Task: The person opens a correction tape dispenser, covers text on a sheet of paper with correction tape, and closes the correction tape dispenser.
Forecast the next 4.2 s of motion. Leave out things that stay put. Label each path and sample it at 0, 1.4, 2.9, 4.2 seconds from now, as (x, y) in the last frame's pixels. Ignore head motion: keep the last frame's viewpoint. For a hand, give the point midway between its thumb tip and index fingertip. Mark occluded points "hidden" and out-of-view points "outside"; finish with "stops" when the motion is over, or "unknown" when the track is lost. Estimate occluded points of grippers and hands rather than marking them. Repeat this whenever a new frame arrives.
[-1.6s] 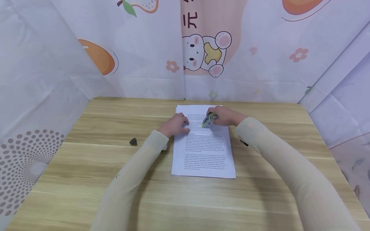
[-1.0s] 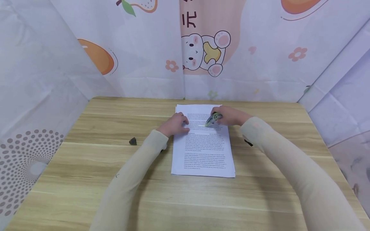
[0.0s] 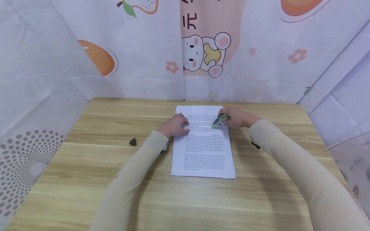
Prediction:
green and gray correction tape dispenser: (221, 120) (222, 121) (227, 120) (229, 122)
right hand: (220, 121) (221, 122) (226, 117) (230, 118)

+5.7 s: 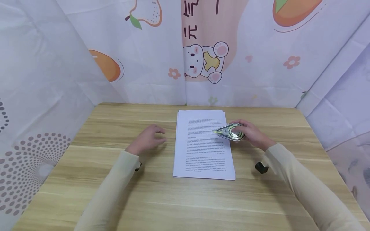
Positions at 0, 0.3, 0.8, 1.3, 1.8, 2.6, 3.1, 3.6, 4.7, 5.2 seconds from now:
green and gray correction tape dispenser: (231, 132) (232, 132) (232, 133) (232, 133) (233, 133) (236, 133) (239, 133) (239, 134) (236, 134) (235, 134)
small dark plastic cap: (137, 144) (137, 144) (137, 144) (137, 144) (137, 145) (140, 142) (144, 137) (146, 136) (154, 135) (156, 135)
left hand: (163, 138) (157, 138) (143, 139) (135, 143) (134, 146) (138, 144) (141, 139) (144, 138) (153, 137) (155, 137)
right hand: (231, 127) (232, 128) (232, 128) (232, 128) (233, 129) (236, 129) (241, 128) (241, 129) (239, 129) (237, 128)

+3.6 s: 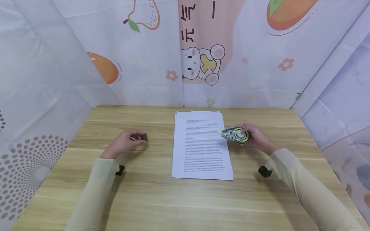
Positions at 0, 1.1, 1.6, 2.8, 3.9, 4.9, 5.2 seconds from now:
green and gray correction tape dispenser: (236, 134) (234, 134) (232, 134) (227, 134) (223, 134) (220, 134) (220, 134)
small dark plastic cap: (145, 137) (153, 136) (155, 136) (162, 136) (168, 136) (175, 136) (176, 136)
left hand: (143, 139) (151, 139) (154, 139) (161, 138) (167, 138) (174, 139) (176, 138)
right hand: (239, 129) (236, 129) (234, 129) (229, 128) (225, 128) (222, 129) (222, 129)

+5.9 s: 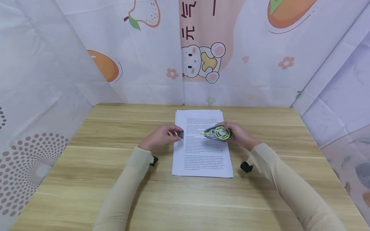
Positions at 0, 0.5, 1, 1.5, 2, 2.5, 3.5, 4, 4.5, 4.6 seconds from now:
green and gray correction tape dispenser: (217, 133) (216, 133) (214, 133) (213, 133) (212, 133) (211, 133) stops
small dark plastic cap: (181, 134) (184, 133) (186, 134) (189, 134) (191, 134) (192, 134) stops
left hand: (180, 137) (183, 136) (186, 136) (189, 136) (191, 137) (193, 137) stops
right hand: (219, 128) (218, 127) (217, 127) (215, 127) (215, 128) (213, 128) (211, 127) stops

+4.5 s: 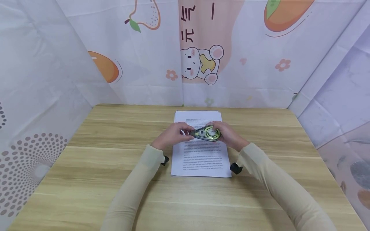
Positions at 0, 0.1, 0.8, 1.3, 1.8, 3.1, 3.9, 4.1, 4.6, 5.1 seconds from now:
green and gray correction tape dispenser: (207, 133) (207, 133) (206, 135) (209, 132) (220, 125) (239, 121) (242, 123) (243, 123) stops
small dark plastic cap: (192, 133) (192, 132) (190, 133) (194, 129) (206, 118) (229, 112) (233, 113) (234, 113) (237, 115) (237, 116)
left hand: (193, 136) (193, 136) (190, 136) (190, 133) (186, 140) (182, 144) stops
right hand: (208, 127) (208, 127) (206, 130) (211, 127) (222, 120) (244, 117) (249, 119) (250, 120) (252, 121) (252, 122)

